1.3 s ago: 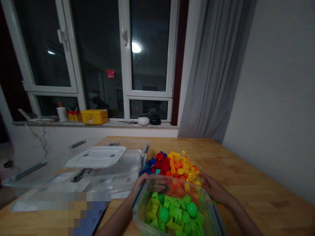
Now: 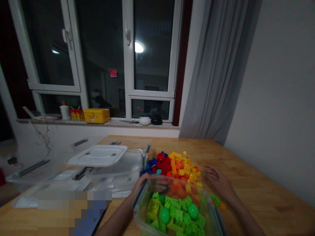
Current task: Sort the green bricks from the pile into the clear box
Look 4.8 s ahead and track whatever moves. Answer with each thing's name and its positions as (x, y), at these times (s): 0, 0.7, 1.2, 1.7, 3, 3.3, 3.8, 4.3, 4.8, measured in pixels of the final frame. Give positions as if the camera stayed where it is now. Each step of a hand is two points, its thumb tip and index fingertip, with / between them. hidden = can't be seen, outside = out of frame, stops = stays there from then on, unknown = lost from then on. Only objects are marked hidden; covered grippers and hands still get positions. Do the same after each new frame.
small green brick: hidden hidden hidden hidden (202, 188) (202, 188) (200, 184) (199, 180) (197, 175)
right hand: (205, 174)/(205, 167) (202, 188)/(197, 179) (198, 179)/(197, 179) (200, 179)/(199, 180) (207, 175)/(207, 177) (207, 178)/(207, 179) (200, 187)/(198, 178) (202, 188)/(198, 181) (200, 177)/(198, 174)

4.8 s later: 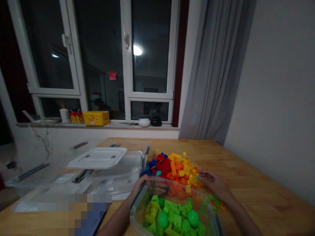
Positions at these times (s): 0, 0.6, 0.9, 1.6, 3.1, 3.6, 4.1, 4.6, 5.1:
small green brick: (197, 176) (201, 188) (200, 214) (200, 214) hidden hidden hidden hidden hidden
small green brick: hidden hidden hidden hidden hidden hidden hidden (212, 186) (206, 176)
right hand: (199, 178)/(198, 175) (203, 186)/(200, 181) (201, 185)/(198, 181) (209, 189)/(209, 190) unknown

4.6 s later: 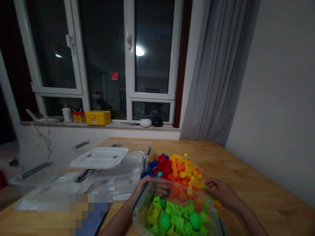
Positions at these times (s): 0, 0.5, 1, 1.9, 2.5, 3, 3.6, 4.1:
small green brick: (214, 188) (208, 178) hidden hidden hidden hidden hidden hidden
small green brick: hidden (207, 195) hidden hidden (196, 184) hidden hidden hidden
right hand: (206, 187)/(206, 187) (211, 180)/(206, 175) (210, 192)/(202, 186) (192, 203)/(191, 202) (199, 186)/(195, 181) (202, 179)/(197, 177) (210, 187)/(210, 185) (212, 186)/(211, 188)

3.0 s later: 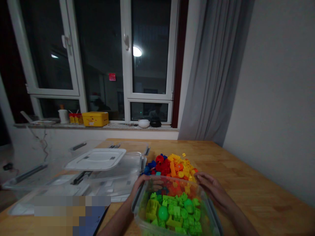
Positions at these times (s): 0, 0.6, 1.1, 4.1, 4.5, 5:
right hand: (199, 178)/(195, 177) (208, 186)/(207, 184) (210, 184)/(209, 187) unknown

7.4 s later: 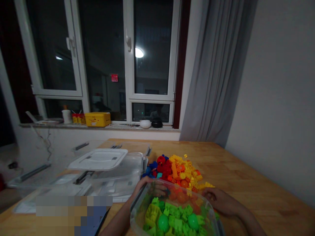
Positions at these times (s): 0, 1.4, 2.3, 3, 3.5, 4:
small green brick: hidden hidden hidden hidden (202, 184) (203, 203)
left hand: (152, 182)/(163, 184) (152, 185)/(161, 183) (151, 191)/(154, 180) (154, 183)/(161, 183) (154, 181)/(161, 182) (153, 185)/(160, 182)
right hand: (206, 202)/(203, 199) (208, 193)/(202, 187) (207, 206)/(205, 204) (206, 203)/(203, 201) (206, 184)/(201, 180) (207, 203)/(203, 200)

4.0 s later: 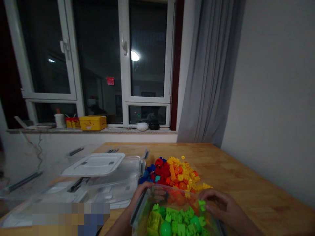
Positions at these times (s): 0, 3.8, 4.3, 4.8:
left hand: (152, 189)/(158, 186) (144, 199)/(145, 188) (148, 186)/(155, 184) (148, 188)/(158, 190)

